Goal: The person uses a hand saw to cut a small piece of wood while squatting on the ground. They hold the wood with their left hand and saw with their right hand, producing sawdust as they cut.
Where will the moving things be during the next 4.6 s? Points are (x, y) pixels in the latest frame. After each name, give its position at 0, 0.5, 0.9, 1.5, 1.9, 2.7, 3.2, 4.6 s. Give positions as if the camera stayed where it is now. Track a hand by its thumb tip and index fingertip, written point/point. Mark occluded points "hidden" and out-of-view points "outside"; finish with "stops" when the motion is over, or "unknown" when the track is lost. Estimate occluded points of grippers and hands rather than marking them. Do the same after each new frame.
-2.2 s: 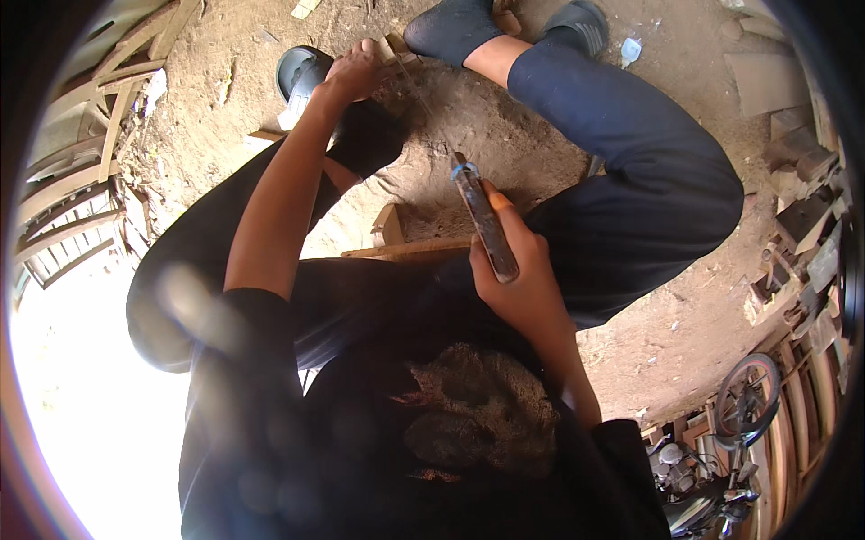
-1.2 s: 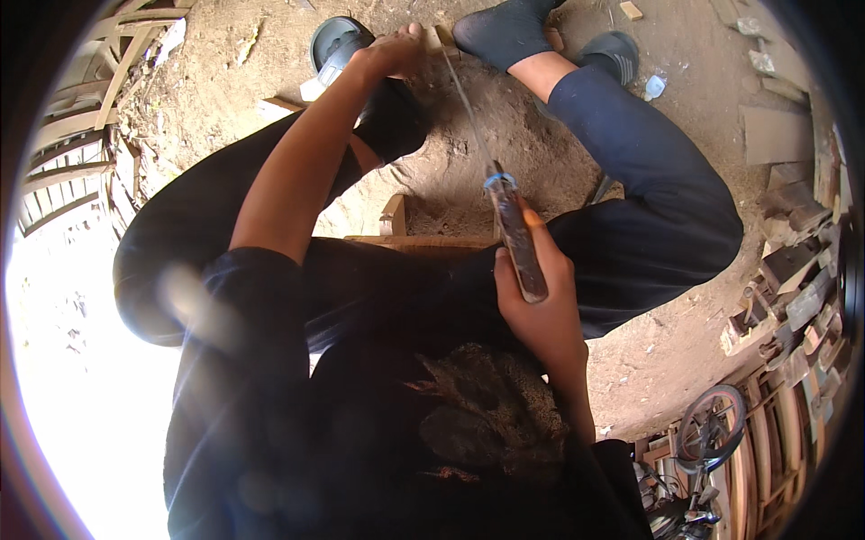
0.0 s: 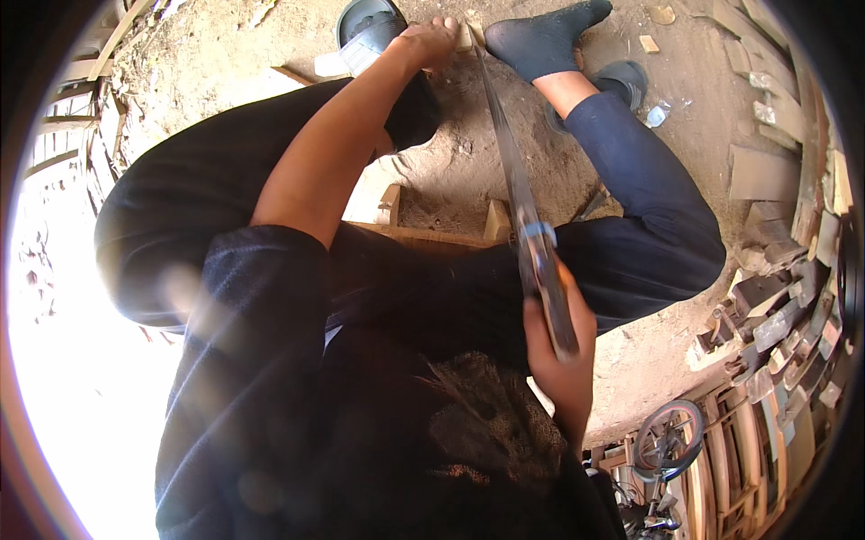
hand saw: (524, 209) (528, 204) (532, 226) (521, 223) (525, 213) (527, 222) (529, 214) (515, 203)
left hand: (441, 55)/(442, 32) (451, 53)/(441, 33) (447, 58)/(445, 30) (460, 61)/(450, 21) (471, 58)/(458, 32) (467, 59)/(447, 29) (467, 59)/(442, 29) (446, 54)/(443, 31)
right hand: (532, 299)/(547, 247) (535, 292)/(548, 241) (536, 323)/(556, 269) (525, 315)/(550, 261) (525, 307)/(547, 255) (533, 324)/(552, 271) (538, 316)/(556, 264) (523, 306)/(538, 257)

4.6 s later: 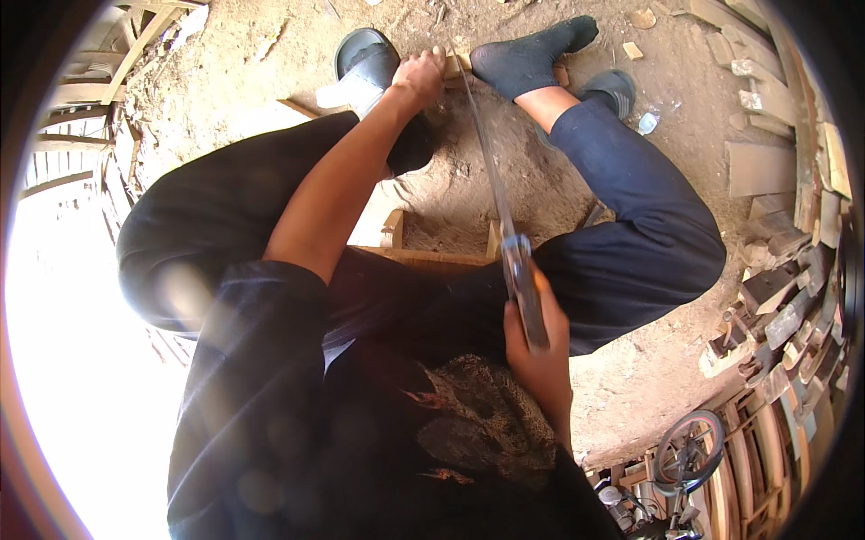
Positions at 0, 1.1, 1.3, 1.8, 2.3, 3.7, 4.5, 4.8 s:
hand saw: (504, 219) (505, 243) (497, 191) (513, 254) (497, 213) (532, 277) (706, 161) (713, 102)
small wooden block: (451, 65) (442, 67) (443, 61) (444, 66) (436, 61) (441, 68) outside hidden
left hand: (437, 81)/(432, 59) (453, 83)/(431, 65) (450, 80)/(432, 63) (451, 82)/(429, 65) (441, 74)/(431, 59) (446, 86)/(431, 65) outside unknown
right hand: (517, 318)/(529, 269) (511, 320)/(529, 269) (510, 292)/(523, 243) (514, 324)/(535, 272) (508, 314)/(522, 258) (551, 390)/(572, 341) (653, 365)/(698, 302) (674, 302)/(708, 237)

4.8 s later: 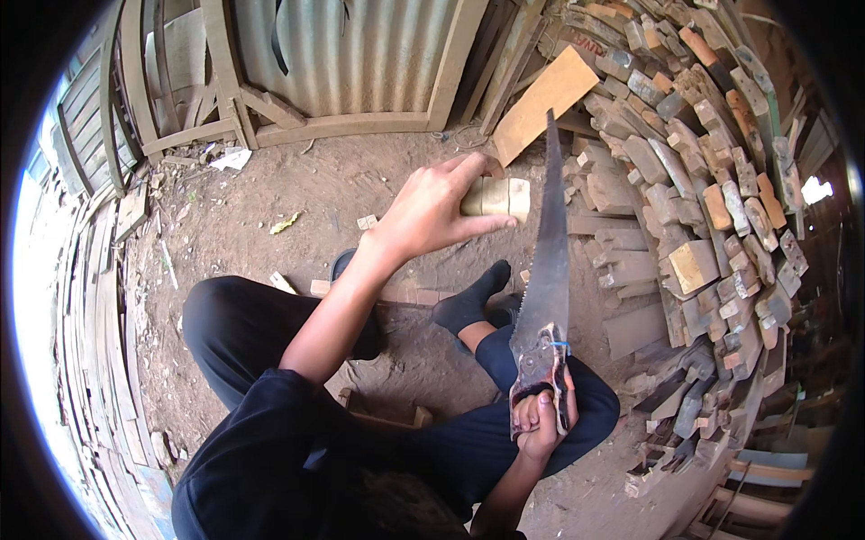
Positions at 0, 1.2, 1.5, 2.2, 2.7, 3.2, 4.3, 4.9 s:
hand saw: (546, 290) (512, 323) (511, 324) (477, 344) (442, 367) (429, 376) (427, 376) (432, 388)
small wooden block: (493, 197) (496, 241) (496, 240) (417, 281) (405, 294) stops
left hand: (503, 232)/(492, 172) (488, 265)/(500, 219) (485, 258)/(500, 216) (416, 289)/(410, 275) (407, 302)/(406, 288) (401, 302)/(397, 290) (400, 302)/(392, 286) (394, 297)/(390, 286)
right hand: (543, 398)/(558, 361) (513, 377)/(523, 356) (512, 376)/(520, 356) (479, 410)/(492, 385) (450, 433)/(461, 410) (439, 440)/(449, 415) (431, 437)/(445, 401) (441, 438)/(451, 406)

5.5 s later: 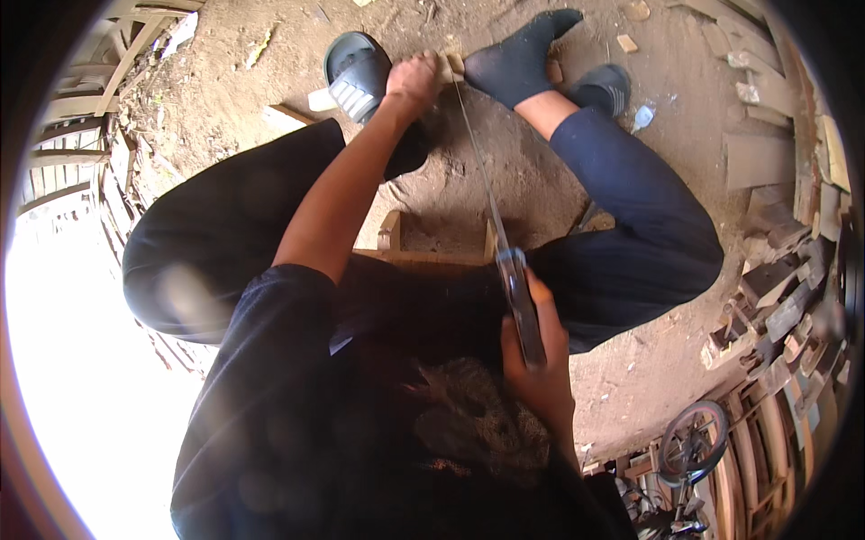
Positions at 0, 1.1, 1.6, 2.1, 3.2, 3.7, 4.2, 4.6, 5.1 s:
hand saw: (499, 229) (491, 185) (501, 227) (490, 182) (486, 177) (496, 209) (495, 227) (502, 230) (496, 205)
left hand: (433, 72)/(423, 63) (433, 72)/(423, 58) (434, 73)/(426, 59) (435, 71)/(430, 62) (434, 79)/(428, 65) (433, 79)/(430, 67) (450, 86)/(428, 63) (458, 85)/(431, 58) (429, 91)/(425, 59)
right hand: (507, 304)/(521, 251) (498, 285)/(517, 227) (515, 303)/(530, 252) (510, 278)/(520, 230) (496, 274)/(511, 230) (502, 305)/(521, 263) (502, 324)/(524, 273) (503, 323)/(524, 276) (506, 301)/(522, 252)

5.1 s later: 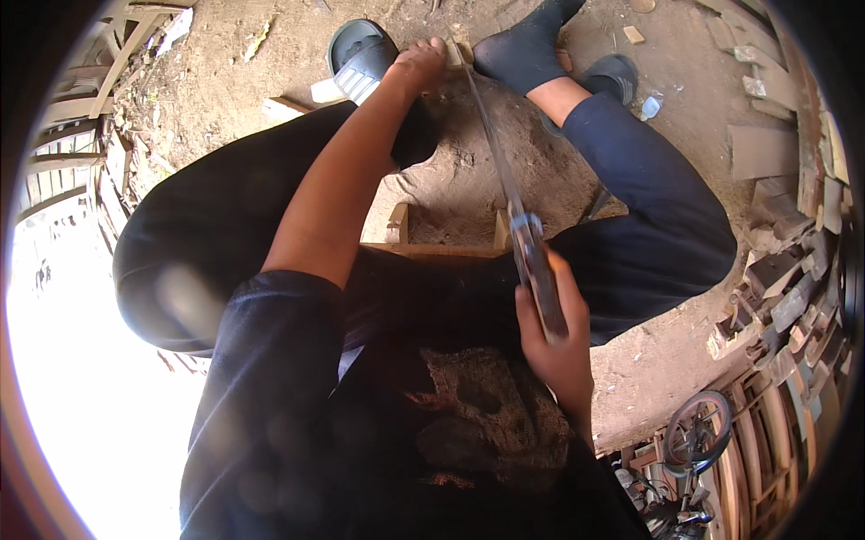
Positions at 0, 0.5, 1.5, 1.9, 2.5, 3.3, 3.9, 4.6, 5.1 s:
hand saw: (514, 200) (519, 224) (516, 214) (516, 192) (519, 225) (508, 183) (520, 230) (501, 214) (510, 244)
small wooden block: (453, 54) (451, 51) (448, 47) (448, 52) (445, 53) (441, 48) (436, 49) (439, 52) (450, 56)
left hand: (433, 82)/(428, 50) (427, 71)/(425, 49) (426, 66)/(423, 47) (427, 65)/(423, 51) (428, 78)/(421, 52) (440, 71)/(418, 47) (433, 71)/(411, 47) (430, 63)/(423, 49) (439, 65)/(434, 45)
right hand: (525, 299)/(541, 249) (527, 312)/(547, 252) (524, 288)/(542, 234) (529, 289)/(542, 235) (532, 313)/(545, 256) (514, 282)/(526, 230) (527, 316)/(541, 265) (524, 324)/(540, 265) (521, 327)/(543, 272)

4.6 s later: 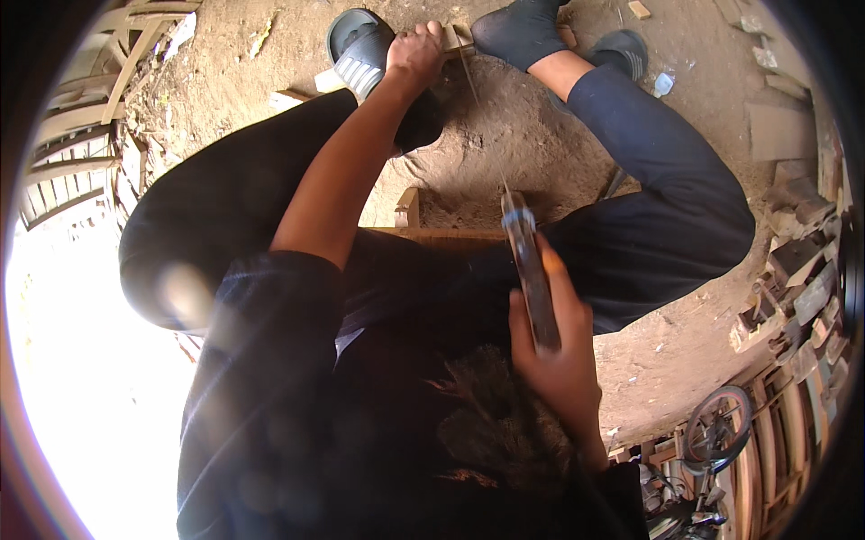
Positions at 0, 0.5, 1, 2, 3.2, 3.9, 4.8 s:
hand saw: (507, 192) (516, 221) (523, 175) (528, 192) (528, 147) (518, 142) (528, 170)
left hand: (441, 49)/(434, 35) (450, 50)/(443, 30) (468, 57)/(443, 17) (461, 55)/(440, 34) (458, 59)/(434, 38) (456, 54)/(434, 36) (457, 52)/(431, 37)
right hand: (531, 307)/(549, 246) (527, 311)/(550, 251) (533, 271)/(562, 212) (545, 293)/(552, 222) (539, 259)/(551, 181) (526, 255)/(542, 177) (538, 271)/(551, 197)

